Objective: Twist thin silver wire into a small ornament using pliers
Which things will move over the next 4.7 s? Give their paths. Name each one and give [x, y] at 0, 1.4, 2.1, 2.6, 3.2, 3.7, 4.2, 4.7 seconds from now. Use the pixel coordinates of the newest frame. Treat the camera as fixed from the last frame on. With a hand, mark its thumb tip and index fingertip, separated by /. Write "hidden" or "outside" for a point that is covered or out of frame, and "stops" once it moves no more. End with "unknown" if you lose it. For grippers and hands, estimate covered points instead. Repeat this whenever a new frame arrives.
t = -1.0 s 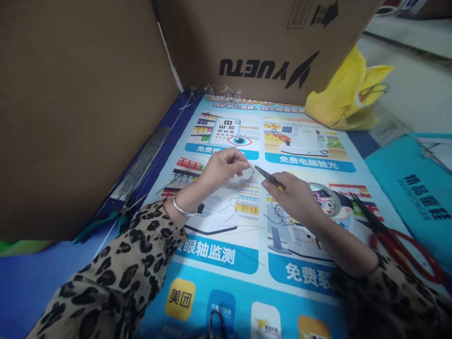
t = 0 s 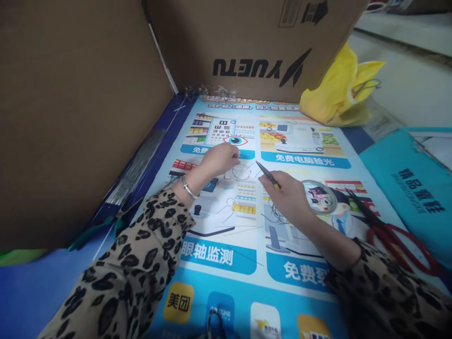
yellow-handled needle-nose pliers: [270, 176] [273, 177] [284, 170] [280, 151] [277, 160] [276, 162] [273, 166] [272, 168]
thin silver wire loop: hidden hidden [252, 160] [247, 170] [249, 174] [252, 173] [252, 178] [254, 180]
left hand: [237, 161]/[235, 162] [239, 162]/[238, 161] [245, 154]/[251, 149] [238, 162]/[238, 157] [243, 167]/[241, 164] [247, 164]/[251, 161] [248, 169]/[250, 172] [249, 171]/[254, 175]
right hand: [262, 178]/[263, 183] [266, 177]/[265, 182] [275, 170]/[273, 173] [278, 155]/[281, 159] [271, 163]/[276, 173] [270, 166]/[278, 175] [268, 170]/[274, 177] [267, 171]/[272, 178]

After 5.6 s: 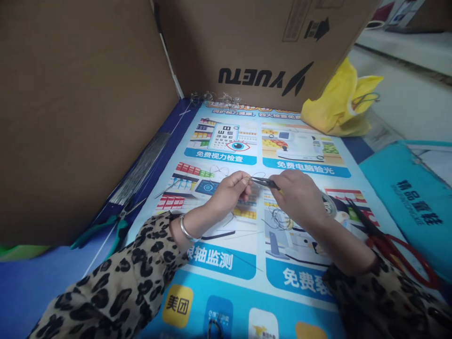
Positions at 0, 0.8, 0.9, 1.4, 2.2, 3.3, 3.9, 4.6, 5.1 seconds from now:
thin silver wire loop: [254, 183] [251, 192] stops
right hand: [271, 186]/[270, 184] [277, 186]/[277, 189] [276, 187]/[279, 190] [272, 189]/[278, 192] [271, 192]/[272, 192] [272, 193]/[277, 195] stops

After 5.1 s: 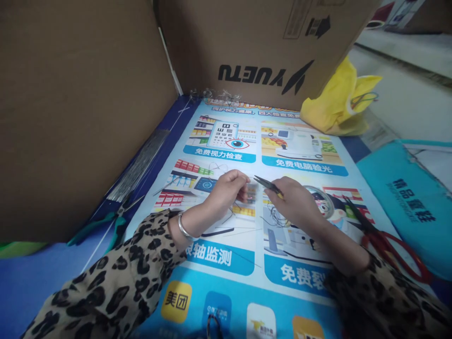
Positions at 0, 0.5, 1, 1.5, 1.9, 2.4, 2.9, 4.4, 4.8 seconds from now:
yellow-handled needle-nose pliers: [270, 186] [270, 186] [267, 189] [266, 190] [273, 186] [276, 184] [266, 190] [283, 184] [264, 192]
left hand: [247, 180]/[248, 182] [258, 188]/[258, 189] [252, 179]/[251, 186] [248, 180]/[248, 183] [251, 183]/[249, 186] [251, 182]/[249, 187] stops
right hand: [267, 190]/[272, 193] [268, 189]/[273, 193] [263, 192]/[269, 199] [254, 199]/[262, 196] [258, 194]/[267, 191] [261, 194]/[267, 189] [252, 202]/[259, 192] [274, 189]/[281, 193] [252, 203]/[263, 199]

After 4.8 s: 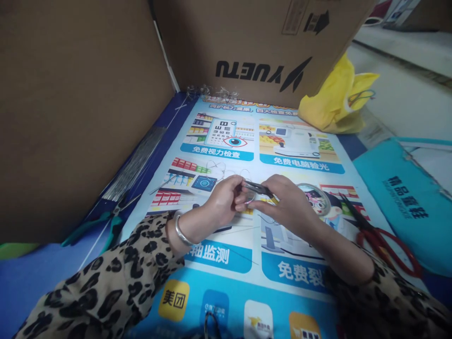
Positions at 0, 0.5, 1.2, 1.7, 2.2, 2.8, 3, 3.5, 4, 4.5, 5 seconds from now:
yellow-handled needle-nose pliers: [262, 190] [270, 184] [275, 182] [274, 180] [272, 179] [272, 175] [270, 175] [270, 175] [275, 193] [272, 194] [267, 197]
thin silver wire loop: [248, 196] [251, 195] [260, 200] [261, 199] [261, 198] [263, 197] [263, 198] [261, 201] [255, 195] [250, 194] [248, 197]
left hand: [245, 180]/[243, 187] [249, 184]/[249, 191] [259, 193]/[258, 200] [258, 194]/[259, 201] [256, 188]/[257, 195] [259, 187]/[261, 198] [260, 192]/[263, 202] [263, 192]/[269, 204] [248, 183]/[253, 193] [248, 184]/[250, 193] [250, 187]/[249, 199]
right hand: [250, 201]/[261, 197] [255, 201]/[263, 192] [261, 199]/[269, 195] [265, 190]/[267, 193] [260, 187]/[265, 191] [260, 183]/[267, 188] [260, 184]/[266, 188] [259, 184]/[263, 187] [271, 198]/[273, 197] [271, 197]/[275, 196] [270, 199]/[272, 200]

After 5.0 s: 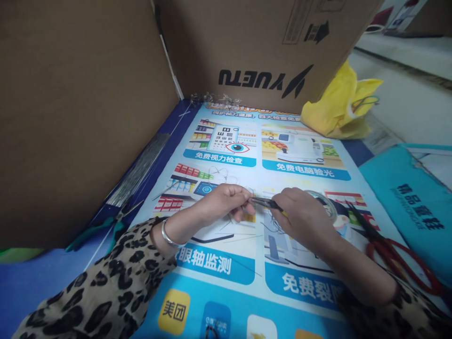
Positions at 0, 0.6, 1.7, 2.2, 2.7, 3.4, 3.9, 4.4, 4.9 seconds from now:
left hand: [253, 195]/[251, 206] [253, 193]/[253, 206] [251, 190]/[253, 200] [253, 190]/[256, 199] [251, 188]/[253, 196] [250, 190]/[251, 196] [248, 191]/[248, 195] [246, 190]/[243, 194] [255, 201]/[251, 203]
right hand: [273, 207]/[275, 208] [271, 207]/[275, 207] [270, 204]/[272, 202] [272, 203]/[274, 202] [267, 204]/[274, 209] [267, 205]/[277, 212] [267, 206]/[274, 213] [266, 204]/[275, 213] [262, 201]/[261, 203]

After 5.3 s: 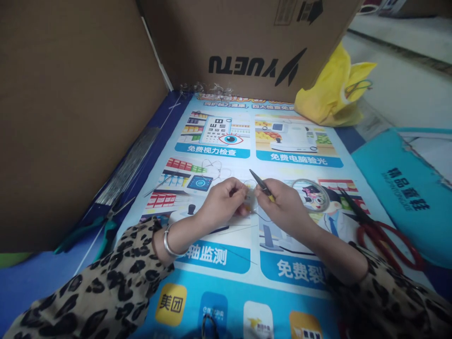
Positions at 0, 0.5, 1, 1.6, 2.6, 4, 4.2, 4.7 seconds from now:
yellow-handled needle-nose pliers: [263, 186] [261, 187] [260, 187] [261, 188] [266, 185] [268, 185] [268, 184] [289, 197]
left hand: [249, 189]/[246, 195] [247, 189]/[247, 195] [248, 187]/[245, 191] [251, 190]/[247, 195] [243, 181]/[248, 192] [247, 184]/[242, 190] [249, 187]/[243, 193] [244, 182]/[237, 190]
right hand: [258, 191]/[258, 196] [257, 193]/[257, 198] [255, 193]/[257, 198] [256, 194]/[254, 196] [256, 192]/[256, 195] [258, 193]/[257, 195] [258, 193]/[258, 197] [291, 203]/[297, 203]

